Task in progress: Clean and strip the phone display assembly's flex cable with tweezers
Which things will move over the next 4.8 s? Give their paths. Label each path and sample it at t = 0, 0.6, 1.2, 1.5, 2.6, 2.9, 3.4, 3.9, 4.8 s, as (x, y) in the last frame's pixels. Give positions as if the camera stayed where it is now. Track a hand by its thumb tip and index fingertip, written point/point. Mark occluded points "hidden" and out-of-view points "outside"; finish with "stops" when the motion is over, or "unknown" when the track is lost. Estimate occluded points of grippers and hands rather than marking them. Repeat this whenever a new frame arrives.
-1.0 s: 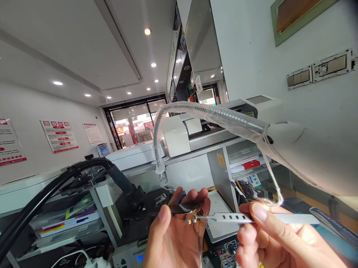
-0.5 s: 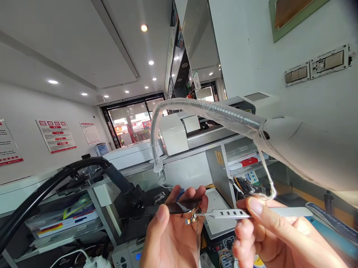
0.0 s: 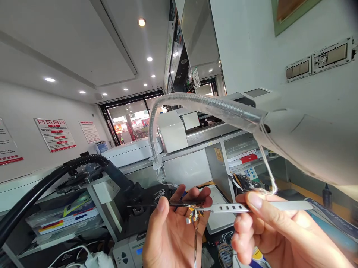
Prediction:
silver perforated metal tweezers: hidden (248, 205) (247, 204) (249, 205) (251, 202) (251, 202) (250, 201) (249, 200) (257, 203)
left hand: (170, 198)/(185, 191) (171, 191)/(185, 194) (171, 191)/(185, 193) (173, 191)/(186, 194) (175, 193)/(191, 195) (175, 192)/(188, 195) (177, 190)/(188, 191) (178, 190)/(184, 199) (176, 189)/(183, 196)

